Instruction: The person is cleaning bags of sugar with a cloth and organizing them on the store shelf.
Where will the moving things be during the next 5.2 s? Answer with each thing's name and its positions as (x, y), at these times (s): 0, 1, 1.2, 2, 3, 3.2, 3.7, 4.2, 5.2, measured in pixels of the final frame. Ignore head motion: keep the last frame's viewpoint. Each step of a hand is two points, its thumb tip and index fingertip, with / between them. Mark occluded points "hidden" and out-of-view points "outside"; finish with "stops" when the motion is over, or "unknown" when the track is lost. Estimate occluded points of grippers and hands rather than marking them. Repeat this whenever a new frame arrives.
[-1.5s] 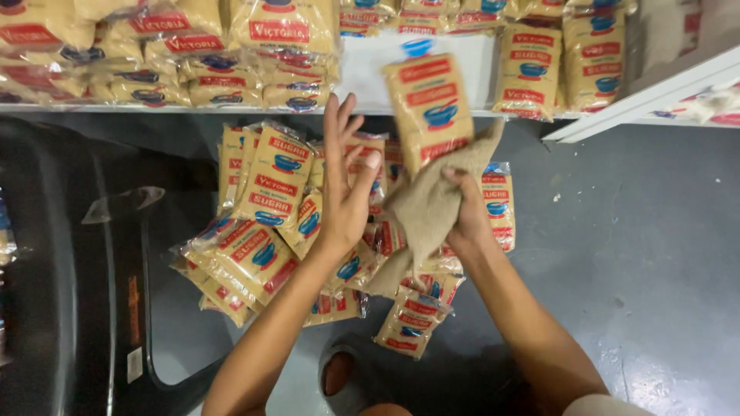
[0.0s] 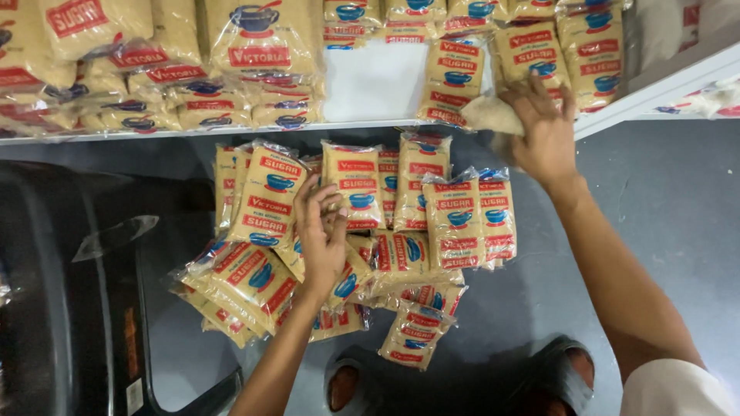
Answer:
beige cloth: (491, 116) (485, 144) (494, 155) (440, 210) (314, 197) (316, 169) (333, 188) (486, 194) (545, 137)
bag of Victoria brown sugar: (353, 185) (361, 186) (359, 188) (339, 220) (315, 236) (326, 222) (322, 231) (424, 173) (433, 90)
left hand: (344, 210)/(335, 187) (366, 194)/(324, 159) (375, 189)/(330, 163) (344, 226)/(354, 214) (276, 201)/(312, 186) (272, 205)/(316, 192) (289, 199)/(324, 185) (357, 151)/(353, 111) (402, 101)/(390, 107)
right hand: (520, 136)/(499, 96) (503, 153)/(495, 105) (499, 162)/(518, 115) (448, 217)/(455, 160) (318, 230)/(301, 196) (321, 175)/(310, 156) (341, 216)/(336, 176) (444, 129)/(403, 103) (500, 124)/(494, 103)

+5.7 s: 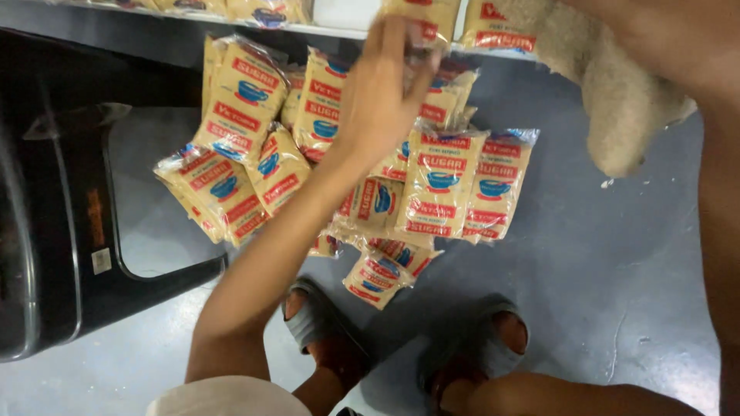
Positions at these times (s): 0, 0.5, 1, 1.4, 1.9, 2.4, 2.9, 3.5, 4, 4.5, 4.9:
beige cloth: (607, 87) (601, 100) (555, 145) (515, 128) (495, 152) (522, 203) (489, 200) (493, 208) (509, 212) (525, 212) (566, 168)
bag of Victoria brown sugar: (419, 18) outside stops
bag of Victoria brown sugar: (439, 183) (451, 170) (461, 148) (490, 202) (494, 170) (498, 169) (453, 102) outside outside outside outside
left hand: (430, 60)/(421, 34) (449, 194)/(409, 159) (458, 162)/(451, 116) (450, 167)/(476, 164) (477, 192)/(482, 163) (472, 171)/(453, 133) (437, 110)/(390, 43) outside (332, 64)/outside (325, 21)/outside (416, 46)/outside
right hand: (545, 6)/(583, 8) (559, 81)/(581, 49) (519, 182)/(604, 107) (516, 146)/(526, 86) (480, 192)/(486, 131) (552, 112)/(489, 117) (460, 159)/(464, 154) (467, 184)/(466, 171) (482, 188)/(480, 174) (503, 187)/(500, 181) (568, 148)/(562, 143)

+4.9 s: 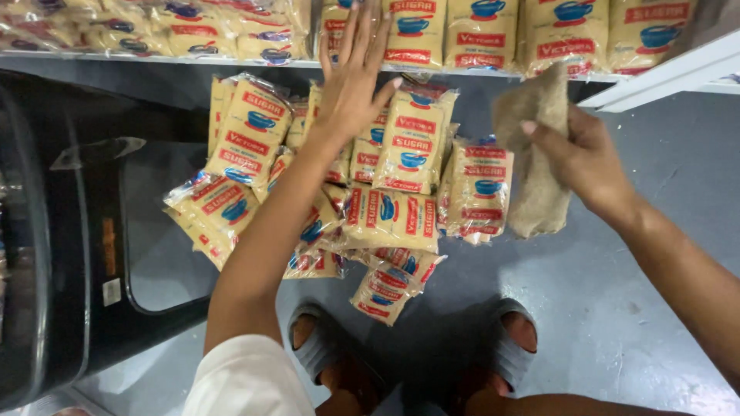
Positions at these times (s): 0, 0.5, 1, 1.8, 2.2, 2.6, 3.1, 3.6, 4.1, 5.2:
beige cloth: (535, 150) (476, 153) (512, 123) (474, 147) (559, 123) (486, 216) (541, 154) (559, 154) (553, 175) (536, 171)
bag of Victoria brown sugar: (345, 30) outside stops
bag of Victoria brown sugar: (413, 139) (415, 125) (451, 139) (503, 141) (505, 164) (426, 129) (489, 86) outside stops
bag of Victoria brown sugar: (481, 190) (481, 190) (481, 190) (481, 190) (481, 190) (481, 190) (481, 190) (481, 190) (481, 190) (548, 160)
left hand: (403, 77)/(387, 17) (423, 151)/(384, 117) (447, 158)/(428, 117) (460, 199)/(460, 174) (504, 207)/(482, 140) (394, 128)/(379, 94) (483, 98)/(449, 60) outside (511, 93)/(502, 52) (494, 136)/(515, 124)
right hand: (532, 132)/(529, 131) (468, 182)/(480, 138) (505, 159)/(533, 100) (454, 187)/(444, 137) (585, 84)/(528, 104) (437, 227)/(439, 192) (508, 125)/(523, 115) (529, 143)/(543, 126) (532, 156)/(554, 138) (553, 125)/(545, 120)

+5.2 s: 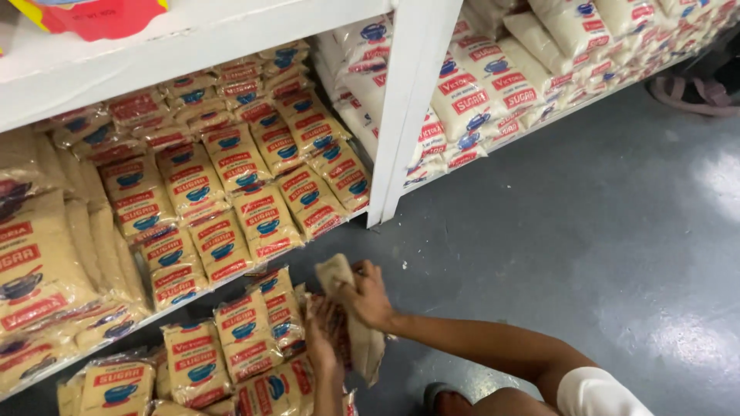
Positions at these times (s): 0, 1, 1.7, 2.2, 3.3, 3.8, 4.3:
beige cloth: (356, 318) (394, 315) (363, 316) (328, 345) (382, 366) (309, 341) (412, 336)
bag of Victoria brown sugar: (331, 329) (318, 342) (329, 360) (295, 349) (309, 350) (280, 334) (348, 351)
left hand: (314, 314)/(324, 294) (346, 315)/(338, 304) (295, 342)/(329, 318) (270, 329)/(303, 308) (298, 332)/(279, 333) (304, 354)/(281, 349) (358, 377)/(349, 352)
right hand: (340, 286)/(337, 283) (379, 297)/(377, 277) (346, 303)/(364, 255) (319, 369)/(308, 322) (341, 353)/(324, 307) (326, 369)/(300, 348) (346, 288)/(366, 321)

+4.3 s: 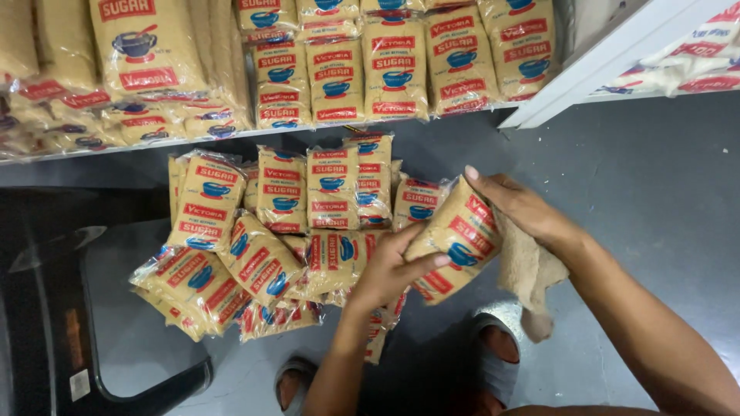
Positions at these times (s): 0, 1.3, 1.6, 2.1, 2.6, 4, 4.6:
beige cloth: (526, 260) (482, 218) (470, 226) (459, 257) (486, 299) (407, 265) (442, 210)
bag of Victoria brown sugar: (457, 239) (328, 108) stops
bag of Victoria brown sugar: (341, 257) (341, 257) (350, 268) (368, 298) (412, 228) (434, 230) (440, 274)
left hand: (446, 265)/(447, 236) (345, 239)/(328, 216) (340, 300)/(340, 233) (354, 334)/(362, 261) (349, 241)/(382, 211) (381, 247)/(418, 227) (394, 256)/(438, 243)
right hand: (480, 171)/(480, 215) (509, 169)/(494, 195) (491, 175)/(476, 193) (455, 201)/(454, 206) (452, 236)/(466, 205) (403, 329)/(383, 279) (453, 221)/(439, 184)

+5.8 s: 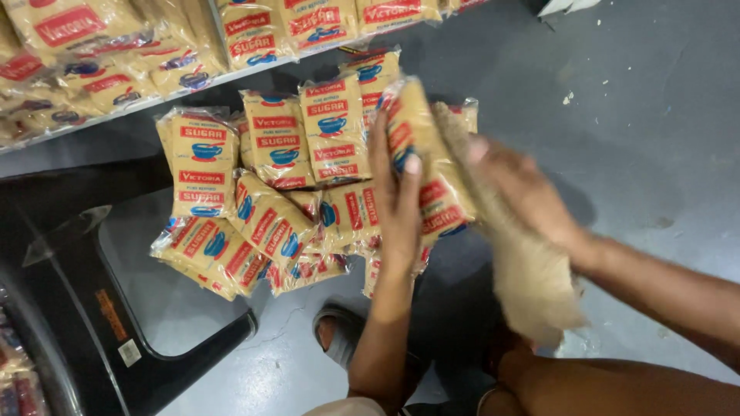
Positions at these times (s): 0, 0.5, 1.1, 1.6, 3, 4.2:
beige cloth: (520, 254) (444, 134) (425, 113) (423, 118) (465, 187) (493, 145)
bag of Victoria brown sugar: (425, 162) (421, 195) (414, 196) (412, 204) (266, 30) (251, 63)
left hand: (414, 152)/(378, 112) (388, 178)/(416, 154) (379, 204)/(400, 186) (394, 192)/(416, 170) (277, 27)/outside (401, 148)/(391, 141)
right hand: (467, 147)/(466, 142) (449, 147)/(442, 83) (431, 185)/(423, 122) (439, 181)/(436, 118) (474, 173)/(452, 140) (505, 122)/(490, 93)

